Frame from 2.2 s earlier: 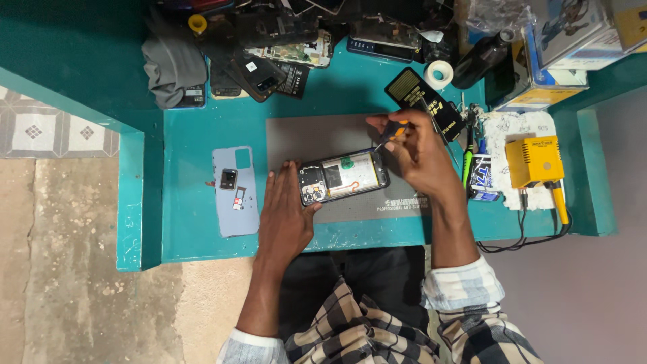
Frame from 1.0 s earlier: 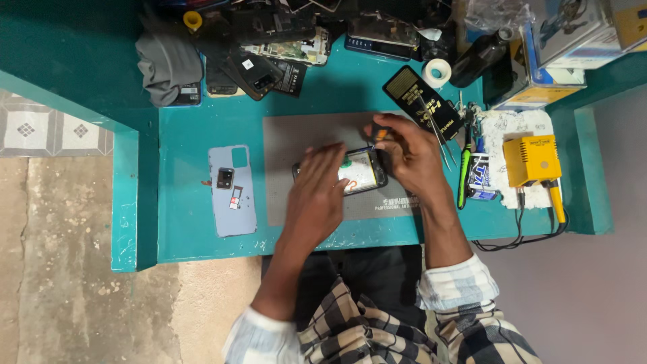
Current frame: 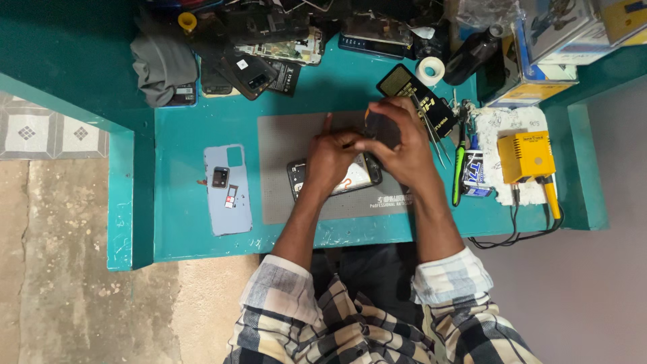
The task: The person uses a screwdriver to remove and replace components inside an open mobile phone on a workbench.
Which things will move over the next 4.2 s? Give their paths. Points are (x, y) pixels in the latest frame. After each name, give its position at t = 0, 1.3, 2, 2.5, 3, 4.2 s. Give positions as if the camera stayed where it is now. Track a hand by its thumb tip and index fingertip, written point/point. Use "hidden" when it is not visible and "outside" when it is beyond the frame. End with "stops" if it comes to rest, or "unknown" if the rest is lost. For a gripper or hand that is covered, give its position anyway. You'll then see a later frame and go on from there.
right hand: (362, 143)/(375, 106) (373, 135)/(382, 105) (371, 132)/(388, 107) (371, 141)/(386, 107) (367, 136)/(375, 112) (362, 138)/(379, 107)

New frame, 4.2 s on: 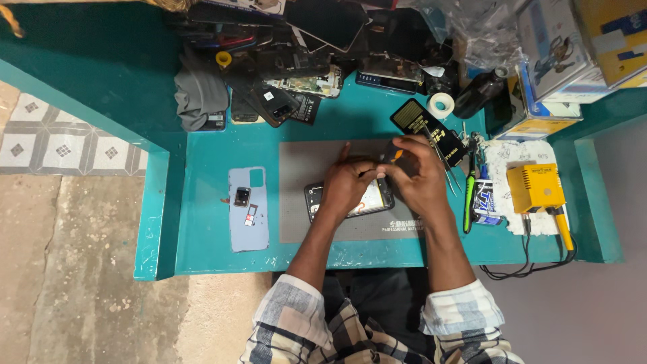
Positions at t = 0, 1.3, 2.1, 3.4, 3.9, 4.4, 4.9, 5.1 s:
left hand: (382, 172)/(378, 169) (378, 170)/(383, 170) (375, 172)/(383, 168) (339, 231)/(312, 180) (336, 226)/(311, 183) stops
right hand: (381, 169)/(397, 142) (382, 171)/(404, 144) (399, 168)/(402, 138) (389, 167)/(400, 136) (385, 168)/(404, 133) (388, 169)/(403, 138) (390, 168)/(409, 134) (379, 172)/(406, 141)

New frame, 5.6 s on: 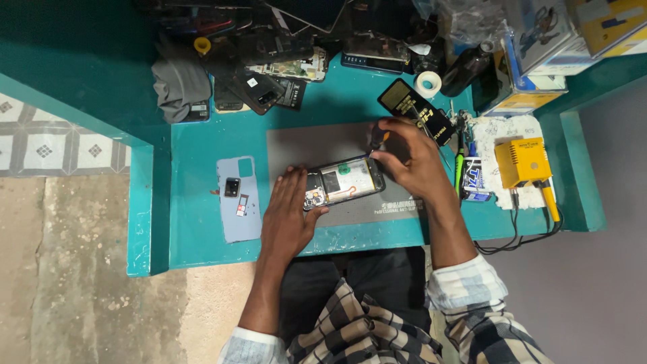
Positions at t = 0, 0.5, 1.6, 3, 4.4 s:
dark blue and orange screwdriver: (378, 140) (377, 139) (381, 135) (385, 136) (400, 141)
right hand: (376, 154)/(386, 124) (368, 154)/(385, 127) (376, 150)/(384, 117) (371, 151)/(391, 117) (383, 152)/(409, 121)

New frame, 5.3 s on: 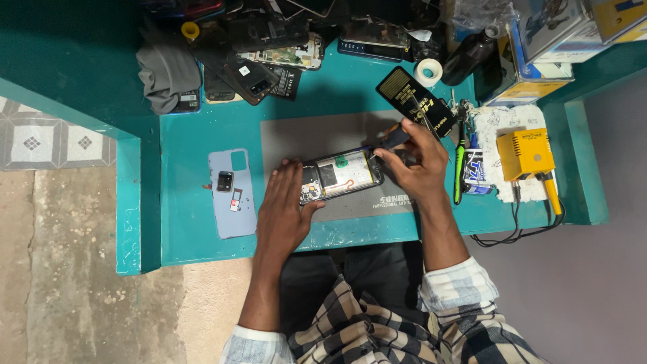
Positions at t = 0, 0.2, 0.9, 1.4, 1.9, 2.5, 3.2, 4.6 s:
dark blue and orange screwdriver: (394, 139) (392, 139) (376, 137) (374, 146) (378, 144) (372, 149) (377, 139) (380, 141)
right hand: (376, 152)/(403, 119) (376, 154)/(400, 121) (367, 158)/(385, 121) (379, 150)/(374, 126) (362, 154)/(377, 125) (371, 160)/(369, 133) (374, 155)/(375, 124) (371, 158)/(387, 132)

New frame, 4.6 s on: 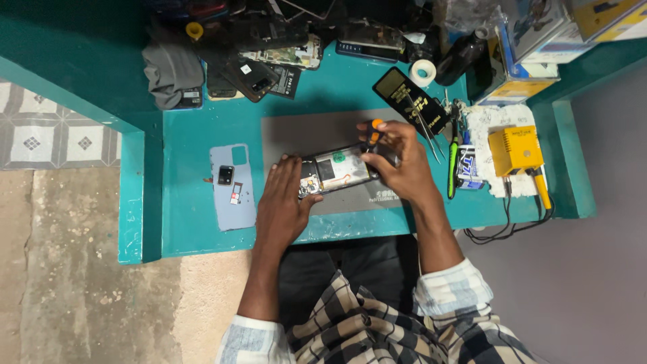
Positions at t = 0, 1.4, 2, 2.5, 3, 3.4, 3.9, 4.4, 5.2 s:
right hand: (367, 153)/(383, 127) (371, 142)/(384, 113) (369, 143)/(385, 113) (364, 146)/(386, 114) (356, 151)/(377, 118) (373, 146)/(375, 119) (370, 143)/(392, 115) (368, 141)/(392, 113) (369, 144)/(380, 115)

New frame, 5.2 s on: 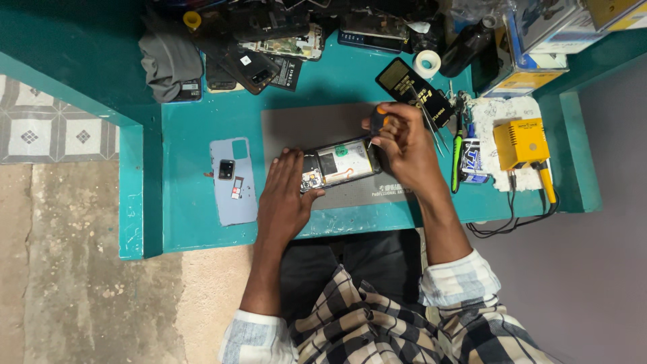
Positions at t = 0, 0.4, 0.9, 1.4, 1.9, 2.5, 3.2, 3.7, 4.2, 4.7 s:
right hand: (372, 137)/(384, 107) (371, 132)/(396, 102) (370, 133)/(394, 104) (367, 137)/(395, 105) (366, 144)/(392, 110) (370, 133)/(394, 105) (382, 134)/(390, 107) stops

